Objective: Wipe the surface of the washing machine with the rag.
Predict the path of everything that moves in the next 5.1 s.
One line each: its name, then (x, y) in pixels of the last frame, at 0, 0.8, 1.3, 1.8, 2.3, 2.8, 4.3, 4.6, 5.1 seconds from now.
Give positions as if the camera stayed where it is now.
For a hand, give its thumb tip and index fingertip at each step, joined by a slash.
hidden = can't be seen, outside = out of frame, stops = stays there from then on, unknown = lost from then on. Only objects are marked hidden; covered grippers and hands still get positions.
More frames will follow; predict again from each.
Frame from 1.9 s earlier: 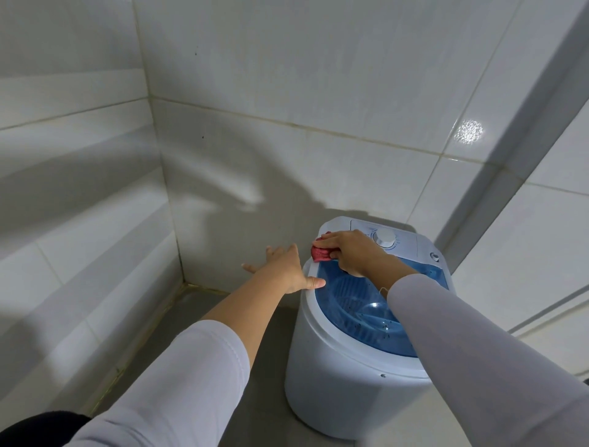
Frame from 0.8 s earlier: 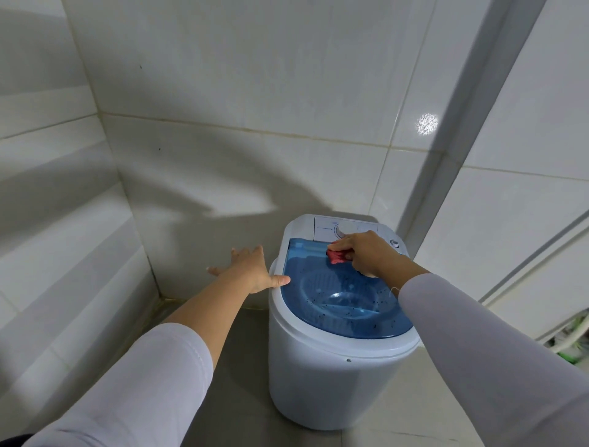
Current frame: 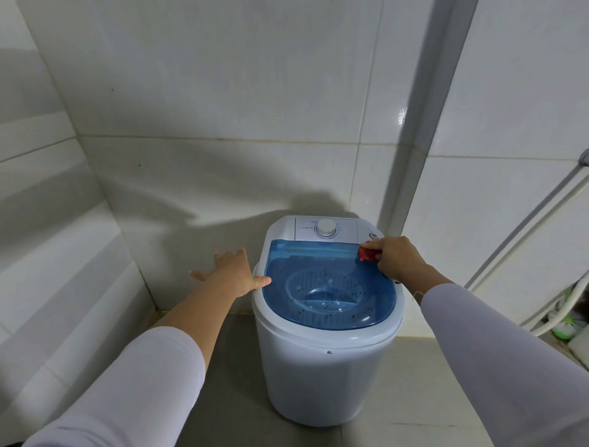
red rag with black trim: (368, 253) (256, 246) (267, 261) (307, 261) (364, 263) (385, 263) (264, 272) (271, 274) (307, 278)
right hand: (380, 253)/(360, 244) (273, 240)/(248, 235) (282, 256)/(258, 252) (323, 256)/(301, 249) (377, 263)/(355, 254) (394, 265)/(384, 262) (276, 263)/(256, 260) (281, 262)/(262, 262) (321, 266)/(299, 267)

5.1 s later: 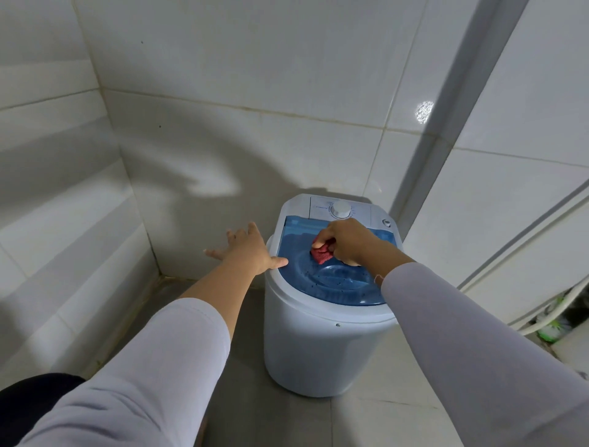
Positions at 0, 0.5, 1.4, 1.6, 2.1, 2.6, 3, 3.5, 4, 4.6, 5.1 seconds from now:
red rag with black trim: (321, 254) (366, 261) (408, 253) (355, 222) (278, 257) (313, 261) (347, 264) (388, 271) (407, 283) (335, 250) (284, 272)
left hand: (287, 260)/(248, 220) (286, 260)/(247, 221) (287, 259)/(245, 223) (292, 271)/(249, 229) (292, 273)/(245, 230) (291, 273)/(246, 229) (290, 273)/(245, 229) (289, 272)/(245, 228) (289, 271)/(246, 230) (271, 242)/(233, 219) (286, 225)/(251, 201)
right hand: (336, 245)/(314, 243) (381, 257)/(360, 251) (425, 248)/(403, 245) (371, 221)/(351, 211) (287, 250)/(266, 250) (324, 253)/(303, 256) (358, 261)/(338, 260) (400, 272)/(380, 264) (420, 282)/(401, 277) (351, 244)/(324, 239) (296, 265)/(269, 259)

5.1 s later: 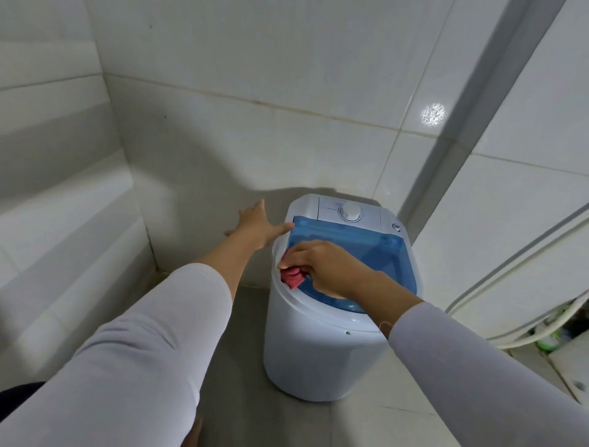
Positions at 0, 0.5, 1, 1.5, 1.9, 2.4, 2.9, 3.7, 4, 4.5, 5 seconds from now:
red rag with black trim: (293, 276) (289, 275) (318, 279) (360, 290) (382, 292) (412, 301) (342, 263) (327, 295) (369, 305) (409, 310) (387, 262)
left hand: (294, 226)/(258, 199) (296, 233)/(261, 203) (295, 233)/(263, 201) (294, 233)/(264, 200) (295, 233)/(265, 200) (295, 233)/(264, 200) (293, 241)/(262, 204) (291, 240)/(262, 203) (292, 240)/(264, 204) (291, 240)/(264, 206) (303, 242)/(279, 199)
right hand: (305, 269)/(278, 261) (281, 281)/(276, 264) (322, 279)/(309, 272) (364, 291)/(351, 284) (384, 296)/(374, 291) (413, 304)/(404, 296) (338, 267)/(328, 250) (324, 292)/(308, 283) (368, 305)/(352, 296) (408, 307)/(390, 297) (386, 264)/(378, 254)

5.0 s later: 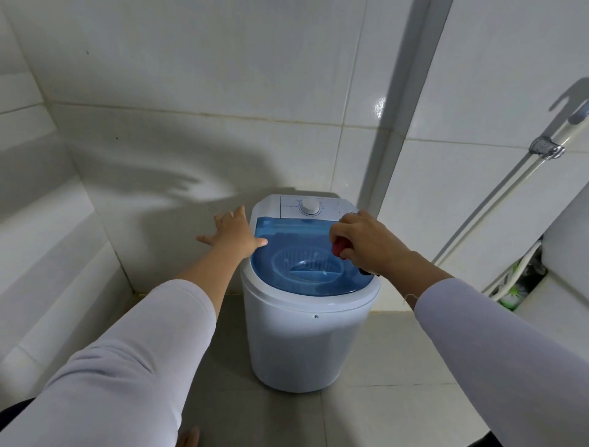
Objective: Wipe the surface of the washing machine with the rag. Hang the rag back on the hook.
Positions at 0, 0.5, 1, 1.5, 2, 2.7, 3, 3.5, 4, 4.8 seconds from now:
red rag with black trim: (341, 246) (329, 264) (304, 259) (322, 232) (307, 206) (218, 159) (185, 134) outside outside outside
left hand: (267, 240)/(239, 203) (266, 241)/(235, 208) (266, 241)/(235, 208) (291, 220)/(292, 205) (294, 171)/(297, 170) (213, 124)/(211, 126) (181, 108)/(179, 111) outside outside outside
right hand: (341, 248)/(333, 240) (330, 269)/(316, 267) (301, 262)/(291, 256) (318, 209)/(321, 212) (318, 162)/(320, 171) (223, 120)/(220, 124) (191, 96)/(187, 102) outside outside outside

